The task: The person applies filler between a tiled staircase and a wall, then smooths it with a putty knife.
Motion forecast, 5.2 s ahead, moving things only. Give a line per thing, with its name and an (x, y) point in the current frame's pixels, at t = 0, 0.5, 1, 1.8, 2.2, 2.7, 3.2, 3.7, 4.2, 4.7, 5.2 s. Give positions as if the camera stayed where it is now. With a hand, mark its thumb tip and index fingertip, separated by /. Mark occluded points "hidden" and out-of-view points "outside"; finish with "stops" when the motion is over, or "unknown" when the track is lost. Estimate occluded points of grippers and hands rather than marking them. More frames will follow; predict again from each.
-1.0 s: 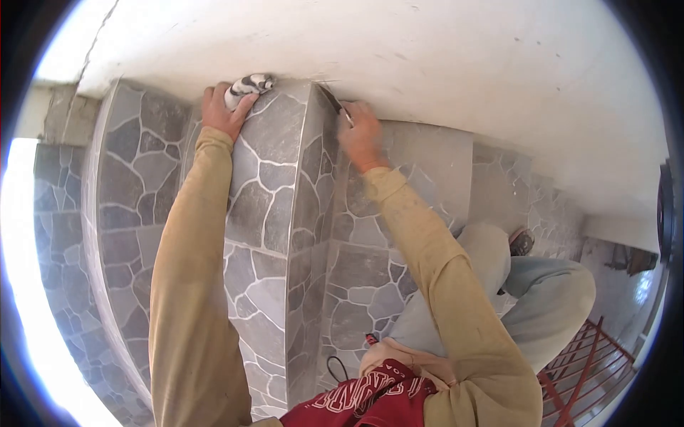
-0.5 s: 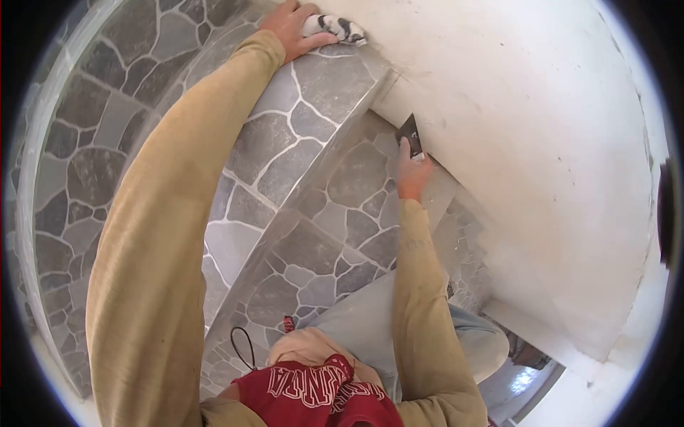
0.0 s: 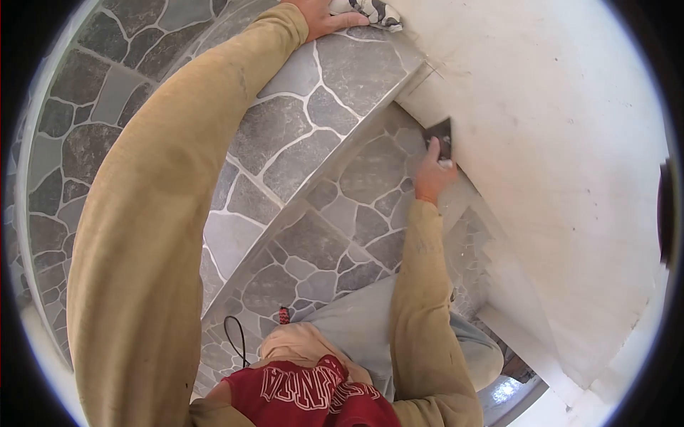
putty knife with dark blade: (440, 139) (422, 119) (412, 111) (439, 136) (433, 133) (432, 128) (413, 111) (429, 124) (425, 115) (407, 104) (406, 103)
right hand: (435, 137)/(438, 137) (421, 124)/(426, 123) (406, 115)/(412, 113) (424, 143)/(431, 148) (423, 140)/(427, 143) (420, 136)/(424, 138) (411, 128)/(418, 130) (418, 127)/(420, 125) (414, 122)/(418, 122) (405, 120)/(408, 114) (404, 120)/(407, 113)

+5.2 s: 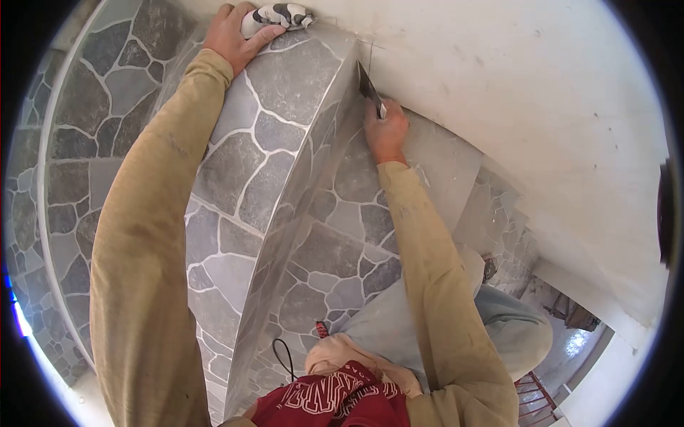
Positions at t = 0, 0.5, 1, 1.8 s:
putty knife with dark blade: (369, 88) (370, 86) (371, 88) (375, 104)
right hand: (374, 105)/(375, 97) (369, 103)/(373, 99) (371, 107)/(377, 108) (372, 116)/(377, 111)

